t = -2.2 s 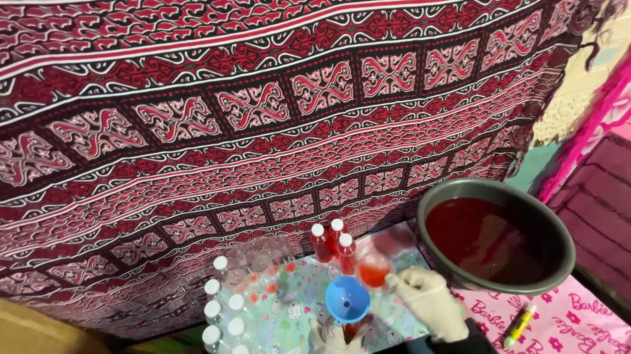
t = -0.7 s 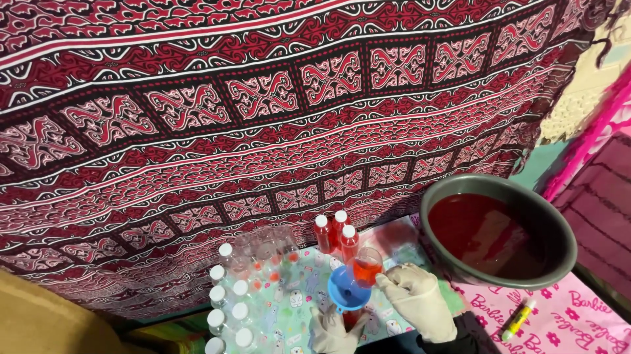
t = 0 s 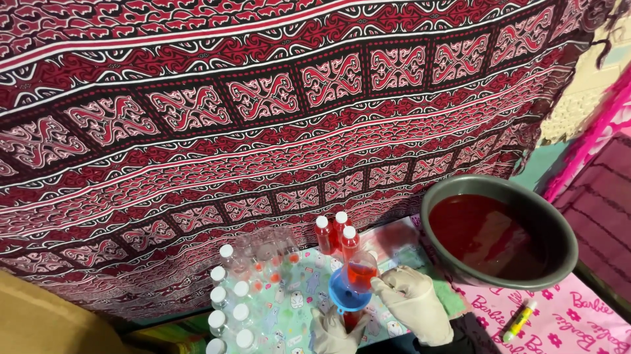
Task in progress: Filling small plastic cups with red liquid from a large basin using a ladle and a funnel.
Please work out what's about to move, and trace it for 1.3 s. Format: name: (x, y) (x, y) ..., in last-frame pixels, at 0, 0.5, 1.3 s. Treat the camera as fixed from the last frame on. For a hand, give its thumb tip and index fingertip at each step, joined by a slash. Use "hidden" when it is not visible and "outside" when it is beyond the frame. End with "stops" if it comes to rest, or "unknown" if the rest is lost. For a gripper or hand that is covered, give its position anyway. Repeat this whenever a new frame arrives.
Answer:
small clear plastic measuring cup: (361, 269) (350, 270) (339, 270)
right hand: (376, 287)/(387, 298) (366, 287)/(377, 296) (355, 284)/(363, 292)

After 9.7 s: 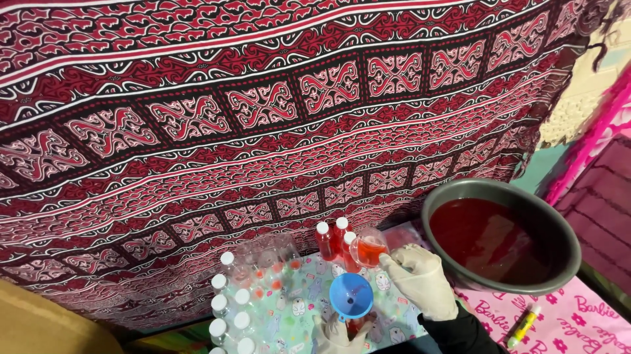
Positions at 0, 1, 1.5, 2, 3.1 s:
right hand: (385, 262)/(394, 271) (388, 264)/(397, 276) (387, 267)/(399, 279) (387, 269)/(401, 283) (382, 275)/(395, 286)

